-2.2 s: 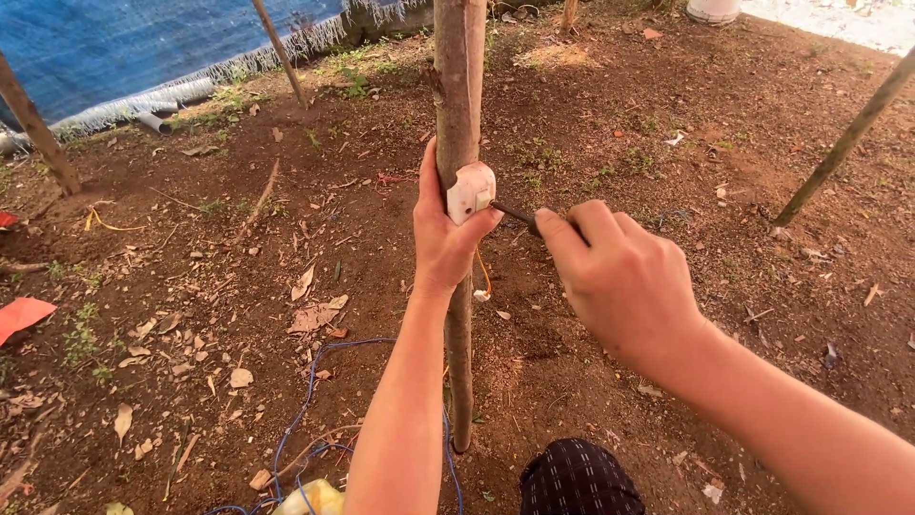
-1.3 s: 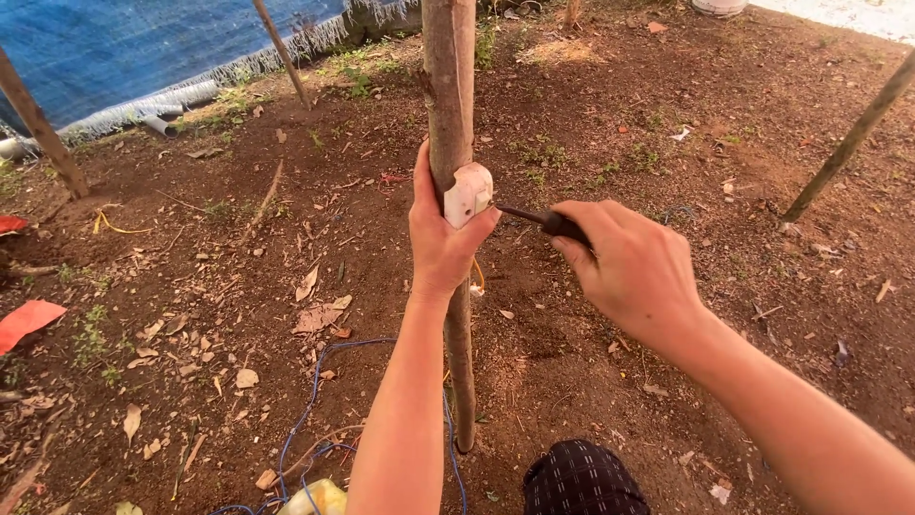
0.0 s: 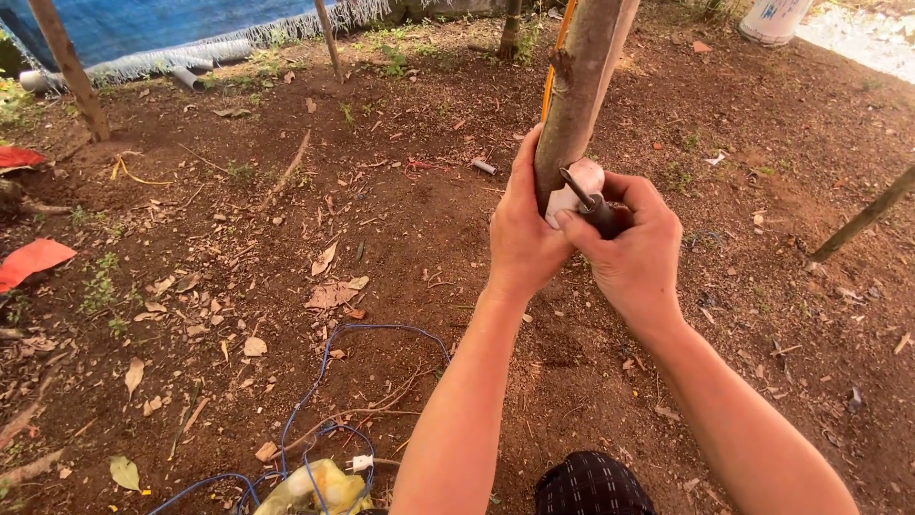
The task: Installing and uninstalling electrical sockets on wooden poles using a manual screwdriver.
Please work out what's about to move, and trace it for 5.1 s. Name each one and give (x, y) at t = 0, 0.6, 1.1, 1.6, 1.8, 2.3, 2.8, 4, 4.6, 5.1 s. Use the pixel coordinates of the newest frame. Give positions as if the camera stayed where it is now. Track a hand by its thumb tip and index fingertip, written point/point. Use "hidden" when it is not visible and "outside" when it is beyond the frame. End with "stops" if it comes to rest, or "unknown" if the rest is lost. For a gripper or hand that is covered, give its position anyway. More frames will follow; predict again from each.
black-handled screwdriver: (598, 212) (653, 236) (650, 232) (649, 220) (647, 224) (652, 220) (636, 220) (649, 217) stops
white electrical socket: (575, 192) (564, 193) (553, 193) (552, 193) (553, 193) (556, 192) stops
left hand: (579, 212)/(536, 129) (597, 212)/(533, 134) (587, 214)/(521, 132) (591, 208)/(528, 134) stops
right hand: (556, 213)/(591, 182) (652, 249)/(651, 228) (662, 250)/(660, 225) (692, 232)/(669, 199) (688, 238)/(666, 199) (659, 238)/(680, 259) (701, 232)/(666, 210) (691, 221)/(677, 198) (676, 219)/(680, 222) (676, 211)/(670, 189)

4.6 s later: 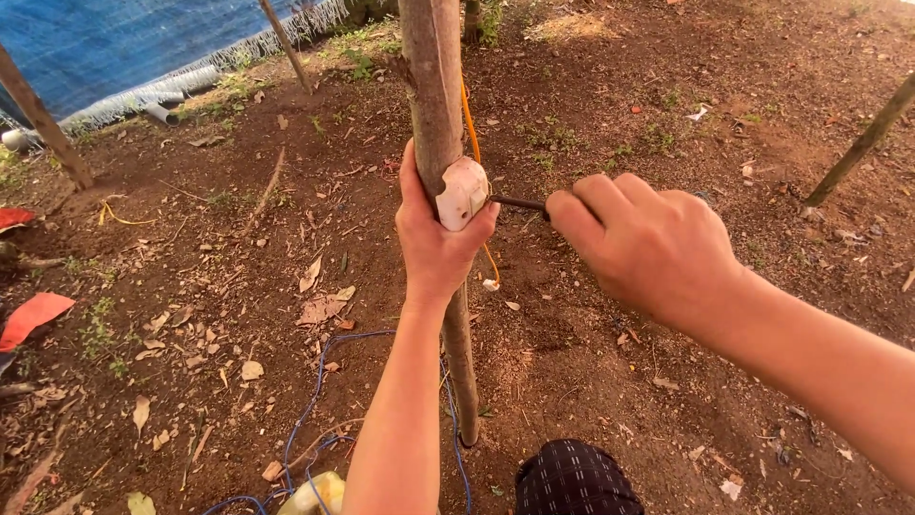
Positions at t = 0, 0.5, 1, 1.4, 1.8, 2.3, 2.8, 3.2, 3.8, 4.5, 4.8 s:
right hand: (570, 209)/(576, 211) (564, 202)/(552, 180) (551, 219)/(562, 196) (553, 229)/(564, 238) (571, 209)/(555, 171) (562, 233)/(572, 244) (571, 221)/(567, 219) (559, 192)/(553, 179) (565, 218)/(557, 202) (588, 204)/(541, 171) (581, 204)/(582, 220)

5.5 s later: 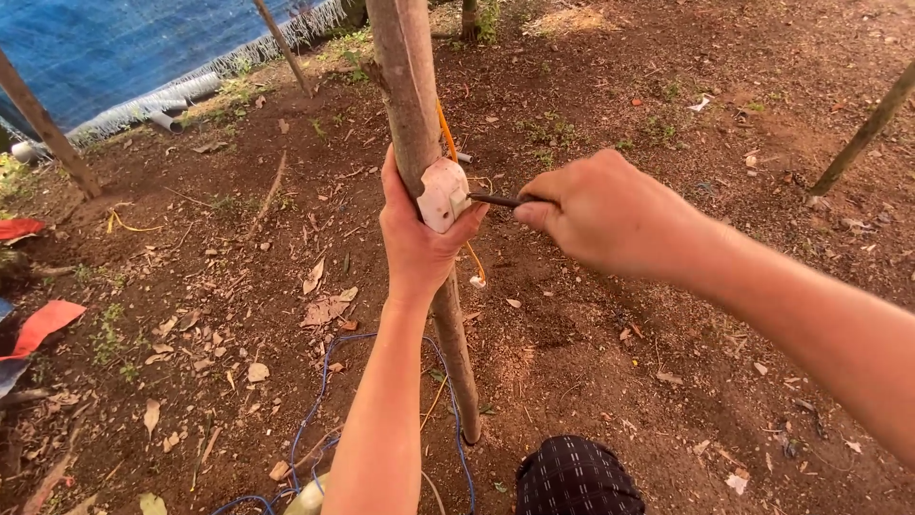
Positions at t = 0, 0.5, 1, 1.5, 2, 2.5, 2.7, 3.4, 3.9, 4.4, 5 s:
right hand: (522, 214)/(541, 234) (540, 202)/(559, 210) (524, 211)/(541, 191) (522, 211)/(524, 229) (537, 213)/(547, 215) (539, 216)/(547, 203) (524, 216)/(528, 230) (517, 199)/(552, 236) (548, 203)/(551, 193) (537, 218)/(548, 204) (522, 212)/(538, 200)

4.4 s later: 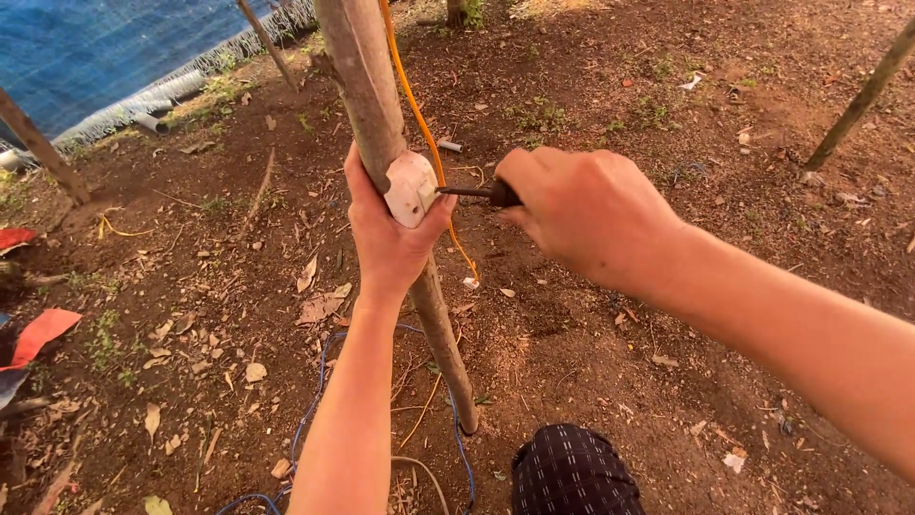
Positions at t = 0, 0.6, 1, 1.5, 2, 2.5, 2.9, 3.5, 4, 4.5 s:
black-handled screwdriver: (499, 193) (494, 189) (481, 198) (472, 197) (496, 201) (486, 196) (482, 199) (483, 197) (491, 202) (492, 203)
right hand: (510, 211)/(522, 196) (493, 206)/(511, 193) (490, 211)/(514, 207) (502, 195)/(494, 170) (491, 220)/(526, 232) (482, 197)/(520, 241) (506, 205)/(493, 169) (497, 192)/(480, 165) (526, 213)/(495, 176) (496, 219)/(499, 207)

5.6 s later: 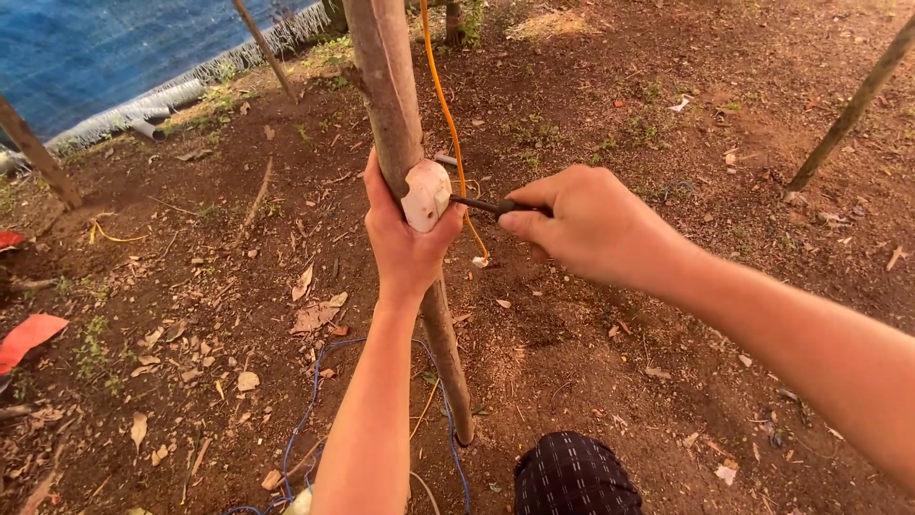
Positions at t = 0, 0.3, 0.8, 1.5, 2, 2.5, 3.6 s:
black-handled screwdriver: (508, 209) (495, 210) (500, 206) (505, 211) (494, 208) (502, 211) (541, 256)
left hand: (461, 204)/(386, 140) (462, 205)/(384, 140) (460, 204)/(385, 139) (458, 204)/(387, 143) (455, 200)/(387, 142) (461, 201)/(389, 141) (466, 198)/(399, 187)
right hand: (518, 226)/(506, 225) (523, 222)/(509, 191) (531, 216)/(516, 188) (509, 233)/(517, 208) (497, 217)/(511, 256) (544, 220)/(522, 190) (510, 277)/(518, 230)

